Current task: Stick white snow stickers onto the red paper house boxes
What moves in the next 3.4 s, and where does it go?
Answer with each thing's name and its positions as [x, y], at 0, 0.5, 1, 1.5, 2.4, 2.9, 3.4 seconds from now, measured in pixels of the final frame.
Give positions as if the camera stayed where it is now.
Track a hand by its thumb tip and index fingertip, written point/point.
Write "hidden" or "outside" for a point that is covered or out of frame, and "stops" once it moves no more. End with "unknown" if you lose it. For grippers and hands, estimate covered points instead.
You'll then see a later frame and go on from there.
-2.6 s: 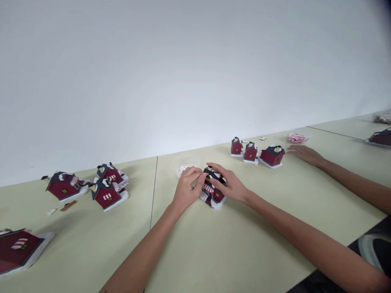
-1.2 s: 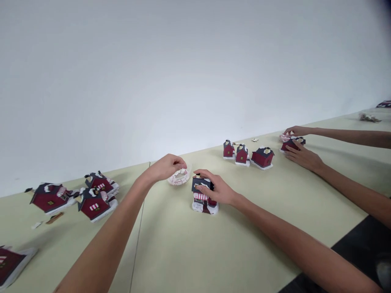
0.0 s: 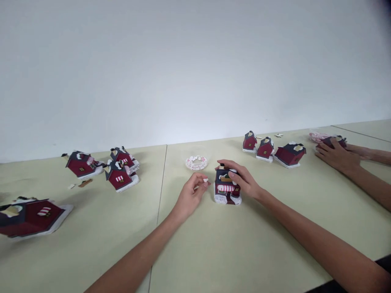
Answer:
red paper house: [227, 186] [226, 194] [226, 197] [229, 213] [189, 208] [83, 210] [52, 202]
small pink-and-white striped sticker: [206, 180] [213, 190] [214, 194] [223, 220] [193, 213] [89, 211] [58, 202]
left hand: [209, 182]/[208, 182] [215, 190]/[214, 190] [216, 191]/[213, 191] [226, 223]/[219, 175] [194, 216]/[193, 190] [88, 207]/[75, 191] [55, 193]/[33, 180]
right hand: [229, 173]/[218, 163] [232, 180]/[220, 171] [232, 184]/[219, 174] [236, 195]/[218, 185] [267, 145]/[271, 134] [260, 150]/[274, 139] [262, 156]/[270, 147]

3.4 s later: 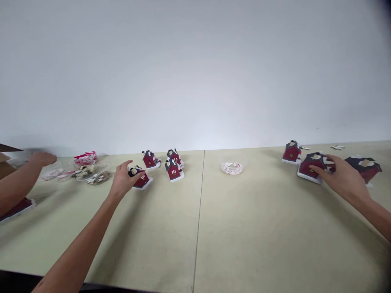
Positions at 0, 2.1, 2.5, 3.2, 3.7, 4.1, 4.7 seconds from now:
red paper house: [313, 167] [239, 199] [235, 195] [228, 186] stops
left hand: [144, 171]/[134, 162] [242, 214]/[237, 181] [240, 205]/[231, 178] [232, 193]/[224, 175] [232, 190]/[225, 175] [229, 187]/[223, 175] [228, 186]/[225, 176]

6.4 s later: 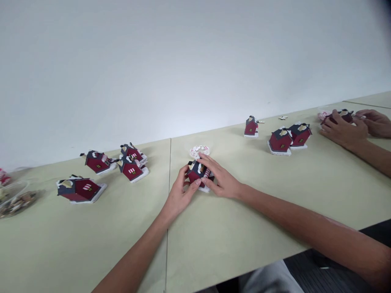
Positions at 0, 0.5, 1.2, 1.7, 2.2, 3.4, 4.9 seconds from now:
red paper house: [199, 174] [210, 177] [213, 173] [213, 167] [203, 172] [204, 171] [187, 192]
small pink-and-white striped sticker: hidden hidden hidden [201, 181] [204, 180] [203, 178] [187, 194]
left hand: [199, 180]/[194, 167] [189, 153]/[192, 152] [202, 144]/[203, 142] [202, 174]/[201, 178] [205, 177]/[204, 177] [205, 176]/[199, 173] [184, 194]/[182, 174]
right hand: [203, 181]/[197, 160] [210, 177]/[204, 157] [205, 174]/[200, 158] [211, 170]/[210, 150] [206, 186]/[204, 153] [205, 182]/[202, 155] [224, 159]/[222, 135]

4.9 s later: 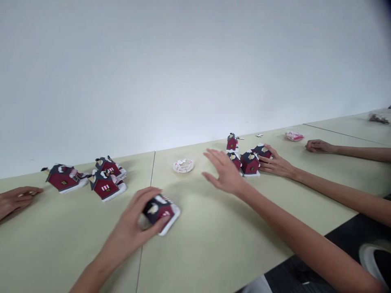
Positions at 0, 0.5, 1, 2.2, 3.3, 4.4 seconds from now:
red paper house: [161, 214] [15, 232] stops
red paper house: [234, 161] [225, 169] [203, 180] [209, 178] [193, 187] [194, 189]
small pink-and-white striped sticker: [166, 214] hidden hidden [12, 231] stops
right hand: [205, 176]/[203, 153] [224, 164]/[221, 153] [204, 176]/[201, 167] [204, 184]/[206, 161] [190, 201]/[191, 167] [190, 201]/[190, 168]

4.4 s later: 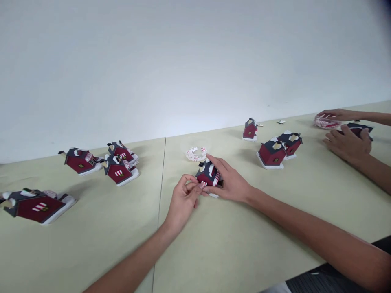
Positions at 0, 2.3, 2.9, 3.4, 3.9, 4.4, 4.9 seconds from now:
red paper house: [209, 177] outside outside hidden hidden hidden hidden
red paper house: [271, 154] [258, 160] [239, 163] [238, 163] [210, 166] [210, 167] [207, 169]
small pink-and-white striped sticker: hidden hidden hidden [203, 139] [201, 175] stops
right hand: [205, 190]/[206, 155] [257, 162]/[261, 146] [235, 167]/[237, 146] [234, 172]/[236, 143] [204, 177]/[208, 146] [205, 177]/[209, 147] [203, 183]/[207, 150]

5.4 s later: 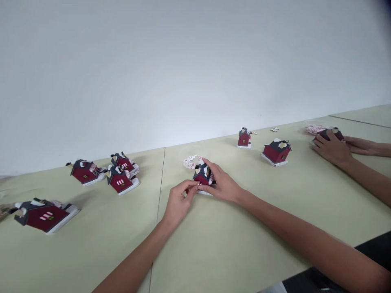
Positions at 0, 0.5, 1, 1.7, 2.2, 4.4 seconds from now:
red paper house: [204, 177] [202, 178] [202, 180] [202, 186] [203, 200] hidden
red paper house: [276, 151] [276, 151] [276, 151] [276, 151] [276, 151] [226, 164]
small pink-and-white striped sticker: [198, 186] [197, 186] [198, 186] [200, 192] [205, 204] hidden
left hand: [198, 186]/[200, 185] [198, 186]/[197, 189] [199, 186]/[196, 188] [199, 192]/[195, 177] [204, 205]/[202, 173] unknown
right hand: [200, 188]/[202, 159] [199, 189]/[202, 160] [199, 190]/[202, 160] [203, 198]/[201, 164] [205, 208]/[202, 170] [223, 166]/[225, 147]

